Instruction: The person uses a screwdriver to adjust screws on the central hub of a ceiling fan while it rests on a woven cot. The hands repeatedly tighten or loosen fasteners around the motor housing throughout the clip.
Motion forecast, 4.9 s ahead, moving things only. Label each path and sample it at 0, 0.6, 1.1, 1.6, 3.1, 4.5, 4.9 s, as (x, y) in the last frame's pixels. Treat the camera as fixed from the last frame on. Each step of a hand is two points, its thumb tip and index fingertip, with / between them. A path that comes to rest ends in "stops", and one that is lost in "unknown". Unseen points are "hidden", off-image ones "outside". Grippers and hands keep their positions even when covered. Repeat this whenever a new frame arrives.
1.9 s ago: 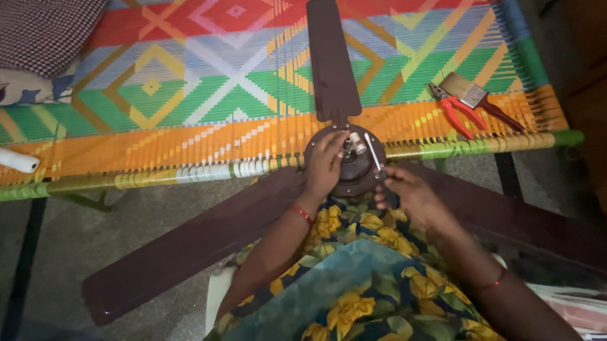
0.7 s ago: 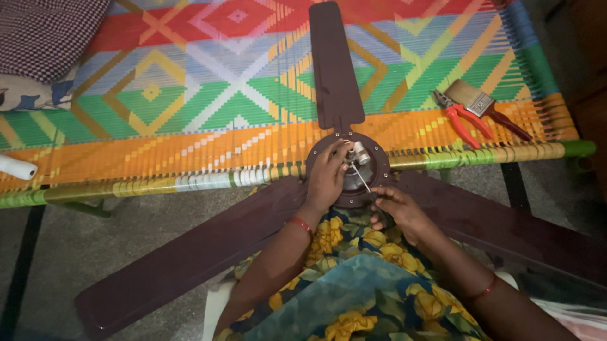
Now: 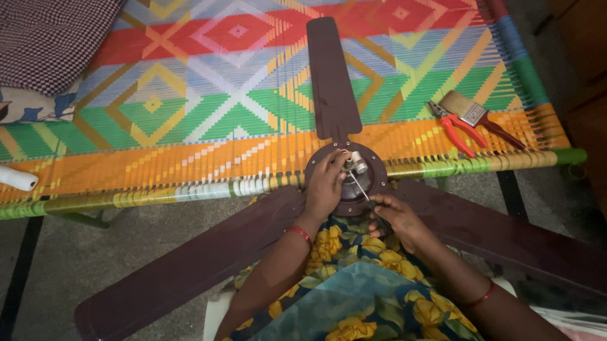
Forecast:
black-handled screwdriver: (367, 199) (367, 197) (370, 193) (373, 199) (381, 183) (376, 197) (376, 197)
left hand: (344, 174)/(350, 152) (344, 172)/(349, 151) (343, 173)/(350, 151) (344, 175)/(350, 153) (351, 181)/(351, 150) stops
right hand: (377, 207)/(369, 201) (375, 206)/(368, 199) (381, 203)/(375, 190) (375, 210)/(375, 199) (395, 195)/(395, 188) (383, 211)/(385, 202) (383, 211)/(384, 204)

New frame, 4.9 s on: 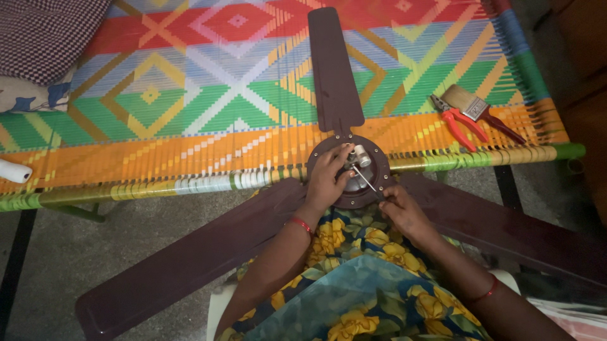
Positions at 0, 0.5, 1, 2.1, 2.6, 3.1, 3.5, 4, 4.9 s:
right hand: (382, 204)/(383, 198) (389, 196)/(389, 190) (386, 205)/(380, 193) (383, 197)/(379, 187) (375, 204)/(370, 180) (382, 193)/(381, 183) (379, 195)/(382, 178) (384, 206)/(382, 191) (382, 199)/(378, 187)

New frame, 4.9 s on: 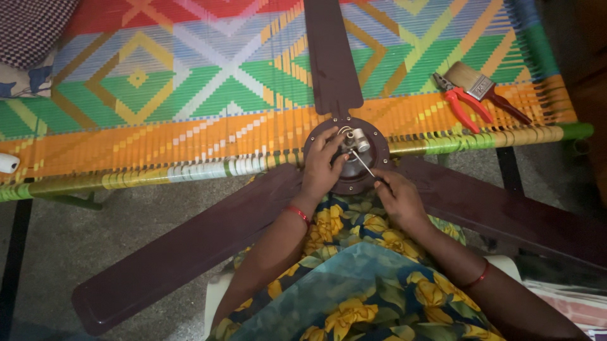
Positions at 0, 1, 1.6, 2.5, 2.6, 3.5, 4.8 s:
black-handled screwdriver: (374, 176) (369, 170) (373, 171) (382, 160) (381, 159) (379, 167) (380, 166)
right hand: (379, 183)/(375, 171) (381, 191)/(375, 168) (376, 185)/(380, 170) (384, 183)/(384, 155) (386, 181)/(387, 155) (392, 173)/(386, 167) (394, 168)/(385, 166)

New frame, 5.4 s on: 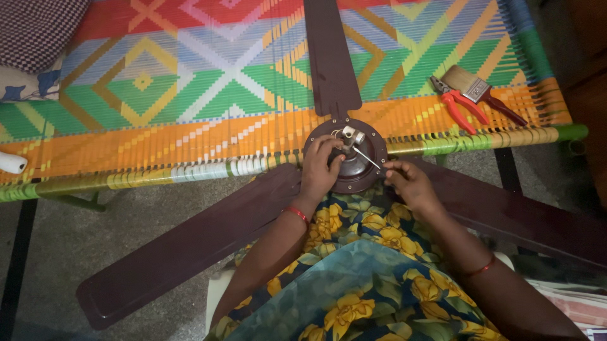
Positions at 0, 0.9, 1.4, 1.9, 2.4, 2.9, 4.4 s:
black-handled screwdriver: (379, 168) (379, 167) (381, 168) (376, 173) (374, 174) (376, 170) (419, 151)
left hand: (343, 156)/(341, 143) (343, 156)/(341, 144) (342, 157)/(341, 142) (343, 155)/(341, 142) (343, 156)/(341, 141) (343, 156)/(342, 140) (347, 158)/(350, 155)
right hand: (388, 173)/(385, 166) (387, 172)/(385, 163) (384, 176)/(381, 158) (386, 179)/(381, 163) (377, 183)/(379, 171) (377, 177)/(381, 167) (413, 159)/(417, 151)

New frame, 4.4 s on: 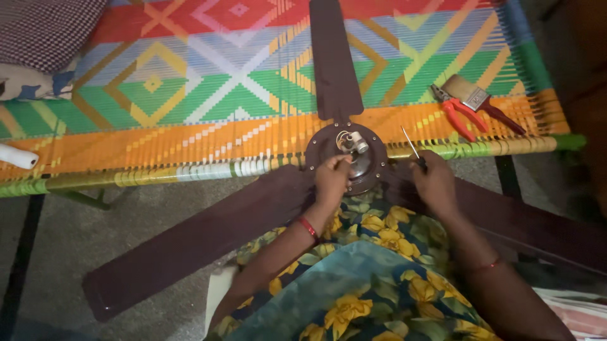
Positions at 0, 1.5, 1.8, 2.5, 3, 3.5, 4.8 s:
black-handled screwdriver: (417, 156) (411, 167) stops
right hand: (412, 164)/(416, 157) (408, 173)/(411, 164) (408, 174)/(410, 164) (410, 175)/(413, 167) stops

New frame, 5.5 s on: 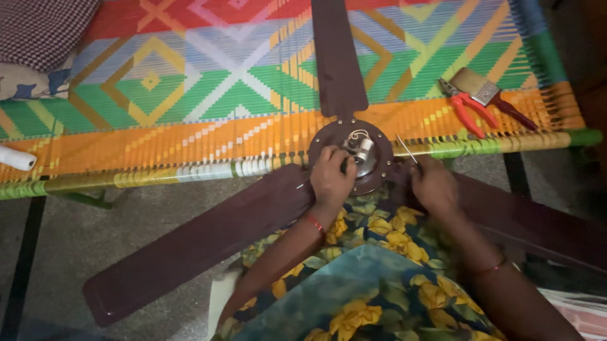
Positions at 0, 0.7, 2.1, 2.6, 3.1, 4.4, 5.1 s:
black-handled screwdriver: (414, 160) (394, 172) (417, 129) (399, 130) (386, 160) (380, 156) (391, 152)
left hand: (352, 157)/(347, 153) (380, 175)/(379, 173) (366, 170)/(358, 136) (367, 173)/(361, 133) (362, 168)/(362, 138) (360, 164)/(360, 139) (363, 166)/(370, 158)
right hand: (411, 168)/(418, 156) (384, 181)/(385, 174) (416, 130)/(418, 130) (388, 136)/(394, 130) (372, 173)/(382, 146) (371, 169)/(377, 156) (385, 157)/(380, 150)

